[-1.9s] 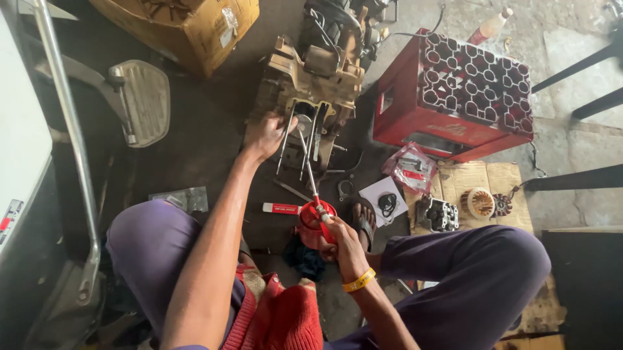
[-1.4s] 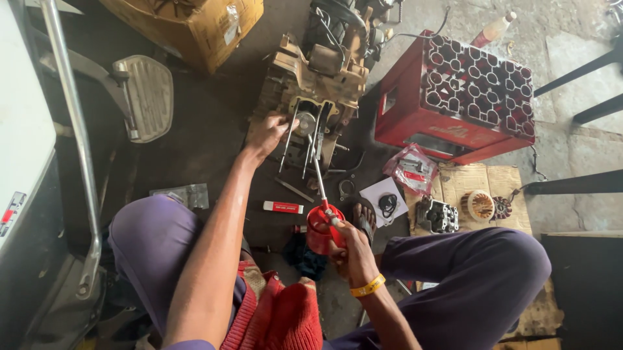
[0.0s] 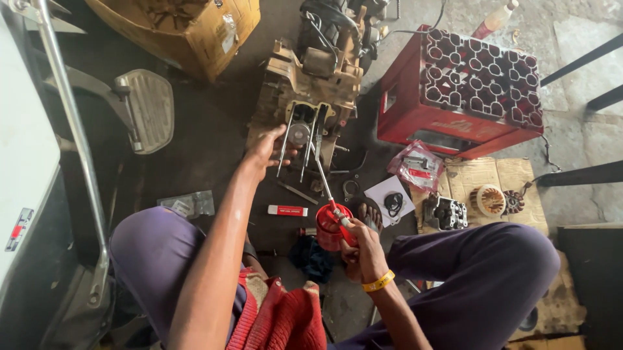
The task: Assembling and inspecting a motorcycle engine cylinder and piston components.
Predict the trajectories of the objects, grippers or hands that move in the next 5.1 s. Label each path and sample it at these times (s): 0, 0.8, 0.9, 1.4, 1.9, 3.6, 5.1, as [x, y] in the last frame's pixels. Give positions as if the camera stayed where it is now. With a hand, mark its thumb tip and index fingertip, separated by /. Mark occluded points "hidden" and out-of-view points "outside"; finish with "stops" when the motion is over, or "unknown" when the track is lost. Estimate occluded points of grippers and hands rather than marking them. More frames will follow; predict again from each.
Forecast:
red oil can with long spout: [333, 226] [333, 224] [331, 223] [326, 226] [323, 223] [386, 172] [396, 173]
left hand: [284, 126]/[292, 134] [294, 143]/[289, 123] [294, 143]/[288, 124] [291, 142]/[293, 122] [296, 141]/[294, 121] [247, 305]/[245, 299] unknown
right hand: [351, 226]/[340, 225] [351, 227]/[339, 222] [349, 227]/[337, 222] [345, 227]/[333, 224] [344, 225]/[331, 220] [392, 191]/[387, 186] [318, 248]/[318, 242]

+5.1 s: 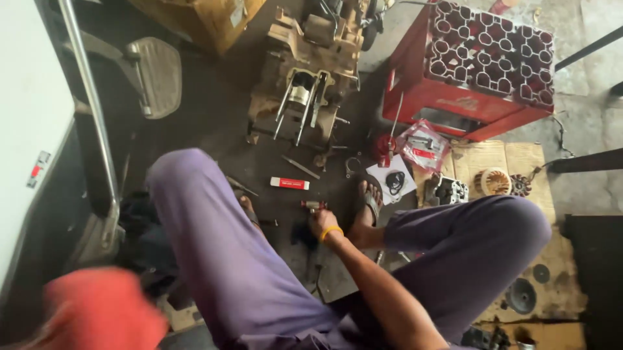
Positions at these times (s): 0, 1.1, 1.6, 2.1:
dark blue rag: [307, 236] [389, 178] [473, 208] [562, 231]
right hand: [313, 220]/[313, 215] [395, 189]/[398, 175] [444, 208]/[460, 189] [561, 238]/[566, 218]

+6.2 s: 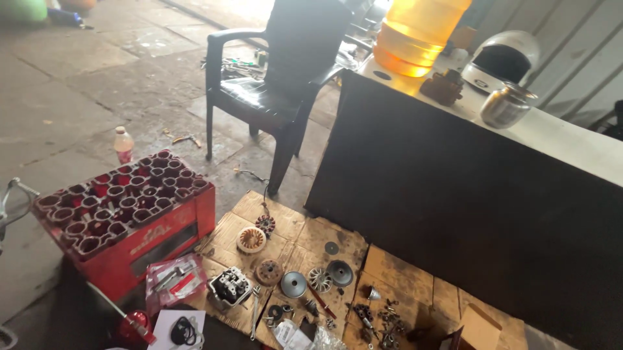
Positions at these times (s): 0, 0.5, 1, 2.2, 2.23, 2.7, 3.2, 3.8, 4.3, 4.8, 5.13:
finned metal cylinder block: hidden hidden [311, 340] hidden hidden outside outside outside outside outside outside

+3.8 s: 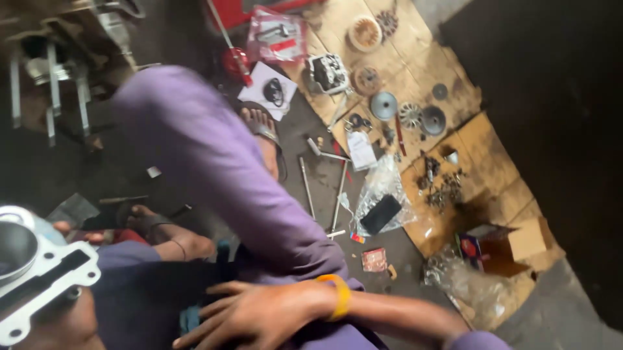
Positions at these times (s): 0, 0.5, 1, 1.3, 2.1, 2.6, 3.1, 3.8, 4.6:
red oil can with long spout: [236, 62] [236, 62] [236, 62] [236, 62] [200, 224] outside outside outside [249, 136]
finned metal cylinder block: [34, 272] outside outside outside outside outside outside outside outside
dark blue rag: [193, 319] [201, 270] [224, 205] [256, 203] stops
right hand: [242, 348]/[202, 349] [364, 200]/[353, 198] [201, 182]/[201, 181] [228, 135]/[234, 136] [260, 190]/[245, 182] [233, 280]/[237, 263] [182, 336]/[201, 327] [221, 312]/[211, 272] [274, 115]/[266, 120]

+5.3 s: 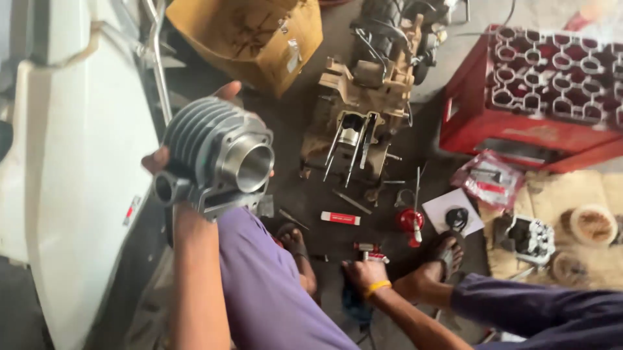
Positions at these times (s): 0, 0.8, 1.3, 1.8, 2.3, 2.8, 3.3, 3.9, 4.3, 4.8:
finned metal cylinder block: [214, 156] [224, 163] [240, 166] [247, 170] [248, 170] [296, 141] [295, 134] [296, 126] [293, 127] [289, 127]
dark blue rag: [356, 299] [325, 293] stops
left hand: [157, 157]/[234, 88] [174, 156]/[238, 103] [197, 162]/[264, 103] [201, 162]/[267, 110] [208, 161]/[264, 104] [249, 164]/[253, 135] [239, 124]/[292, 103] [234, 122]/[281, 98] [231, 123]/[275, 98] [225, 132]/[275, 97]
right hand: [344, 268]/[355, 273] [320, 286]/[295, 256] [297, 223]/[278, 179] [309, 222]/[290, 179] [314, 212]/[299, 181] [324, 161]/[362, 113] [318, 119]/[329, 50] [313, 208]/[307, 158] [314, 212]/[310, 163] [304, 219]/[300, 161]

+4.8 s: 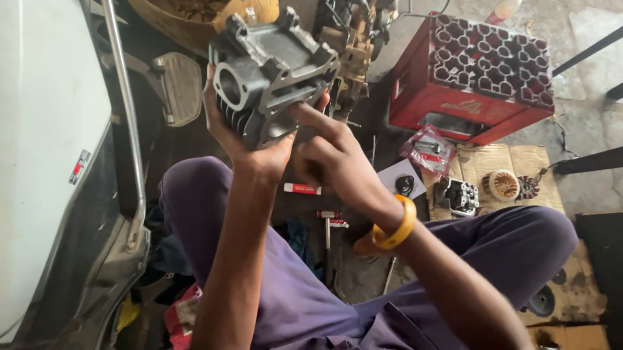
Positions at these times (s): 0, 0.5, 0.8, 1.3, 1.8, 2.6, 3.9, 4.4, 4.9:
red oil can with long spout: [372, 188] [372, 188] [372, 188] [372, 188] [372, 188] [372, 188] [345, 227] [383, 222] [364, 208]
finned metal cylinder block: [271, 78] [280, 84] [274, 89] [313, 122] [280, 156] [279, 171] [224, 126] [204, 122] [211, 118]
left hand: [204, 81]/[254, 47] [214, 76]/[254, 56] [211, 75]/[252, 55] [255, 103]/[262, 94] [249, 159]/[277, 140] [272, 195]/[267, 156] [224, 149]/[229, 77] [198, 146]/[207, 63] [180, 164]/[188, 96]
right hand: [293, 168]/[283, 115] [298, 175]/[287, 151] [348, 135]/[382, 89] [326, 138]/[361, 85] [345, 194]/[329, 157] [391, 174]/[382, 168] [372, 246]/[357, 246] [419, 226]/[406, 238] [377, 215]/[375, 216]

